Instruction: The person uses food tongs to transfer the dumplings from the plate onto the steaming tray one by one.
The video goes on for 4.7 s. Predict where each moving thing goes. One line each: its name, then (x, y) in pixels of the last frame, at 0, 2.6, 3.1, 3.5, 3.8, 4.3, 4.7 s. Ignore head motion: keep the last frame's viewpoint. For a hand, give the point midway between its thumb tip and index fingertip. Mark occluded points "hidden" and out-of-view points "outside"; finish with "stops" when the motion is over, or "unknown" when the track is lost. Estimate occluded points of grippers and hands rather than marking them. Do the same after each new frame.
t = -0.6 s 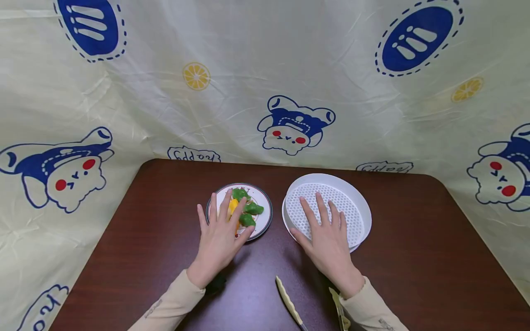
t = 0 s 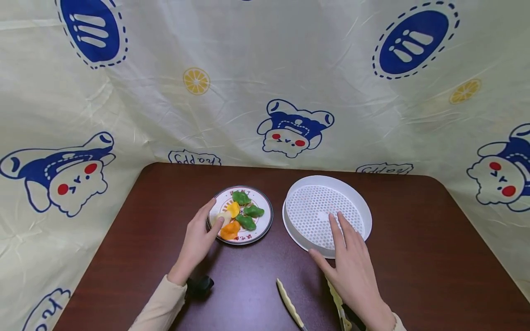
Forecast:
food tongs with cream tips: (318, 319) hidden (327, 303) (321, 280) (313, 265) (304, 253) (290, 245)
left hand: (230, 207) (223, 217) unknown

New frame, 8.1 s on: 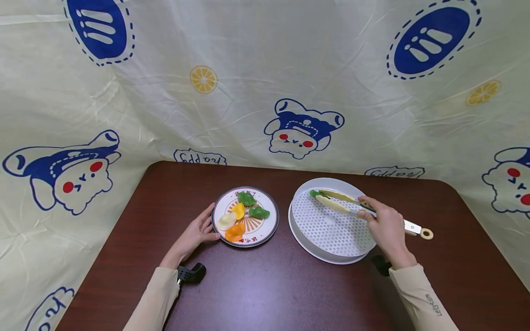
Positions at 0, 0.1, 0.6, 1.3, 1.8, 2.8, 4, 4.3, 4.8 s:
food tongs with cream tips: (367, 211) (368, 211) (369, 211) (366, 211) (339, 214) (300, 216) (315, 209) (328, 207) (356, 210)
green dumpling: (259, 212) (259, 212) (259, 212) (259, 212) (259, 212) (259, 212) (269, 202) (281, 200) (307, 198)
right hand: (366, 205) (368, 204) (370, 205) (366, 205) (341, 209) (302, 213) (318, 205) (330, 204) (356, 206)

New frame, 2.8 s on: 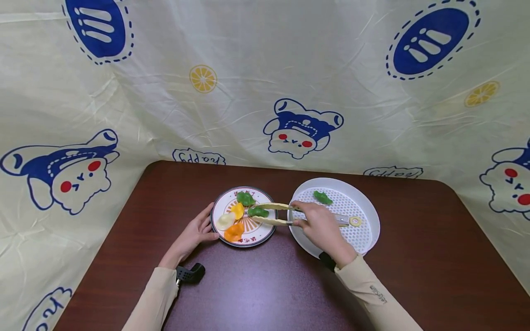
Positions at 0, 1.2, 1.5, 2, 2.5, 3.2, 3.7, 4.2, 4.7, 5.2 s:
food tongs with cream tips: (299, 216) (314, 208) (328, 207) (355, 210) (381, 218) (395, 223) (395, 222) (376, 216) (340, 211) (301, 207)
green dumpling: (258, 212) (268, 201) (280, 199) (306, 197) (328, 200) (347, 205) stops
right hand: (301, 213) (317, 205) (329, 204) (355, 206) (379, 211) (393, 216) (392, 216) (375, 210) (341, 206) (306, 203)

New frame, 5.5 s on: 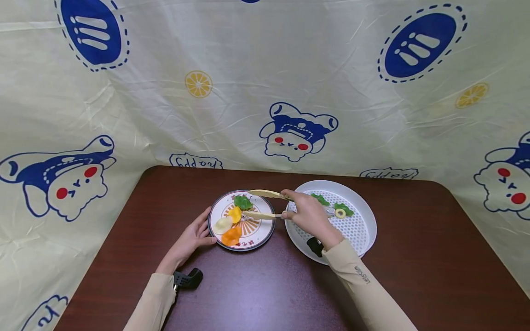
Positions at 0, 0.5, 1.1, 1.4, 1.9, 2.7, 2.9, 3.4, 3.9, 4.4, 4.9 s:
food tongs with cream tips: (289, 207) (285, 205) (285, 205) (291, 201) (322, 202) (355, 215) (354, 215) (351, 215) (350, 215) (338, 213) (318, 216)
green dumpling: (243, 202) (243, 202) (242, 202) (245, 196) (273, 195) (302, 201) (303, 202) stops
right hand: (290, 202) (287, 200) (287, 200) (292, 197) (324, 198) (353, 208) (353, 210) (349, 210) (350, 210) (340, 207) (320, 211)

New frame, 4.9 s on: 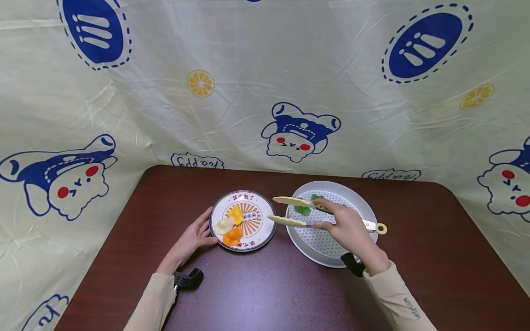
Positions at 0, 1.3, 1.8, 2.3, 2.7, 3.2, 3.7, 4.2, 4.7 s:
food tongs with cream tips: (320, 217) (280, 231) (282, 233) (288, 229) (294, 228) (310, 221) (335, 218) (357, 220) (371, 226)
orange dumpling: (233, 235) (233, 235) (234, 235) (242, 232) (246, 230) (258, 221) (281, 211) (301, 209) (315, 213)
right hand: (322, 213) (281, 226) (283, 227) (291, 225) (296, 223) (311, 217) (335, 212) (357, 213) (369, 218)

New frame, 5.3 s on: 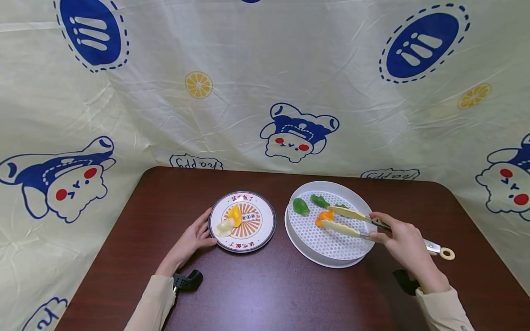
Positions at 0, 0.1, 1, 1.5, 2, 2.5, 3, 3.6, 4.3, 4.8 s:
food tongs with cream tips: (380, 232) (381, 232) (380, 231) (347, 224) (305, 226) (284, 225) (279, 222) (286, 219) (305, 218) (322, 219)
yellow dumpling: (235, 215) (235, 215) (235, 215) (235, 215) (235, 215) (235, 215) (235, 215) (242, 211) (258, 206) (272, 205)
right hand: (376, 224) (377, 225) (376, 224) (348, 218) (307, 219) (286, 220) (280, 217) (288, 213) (308, 211) (324, 213)

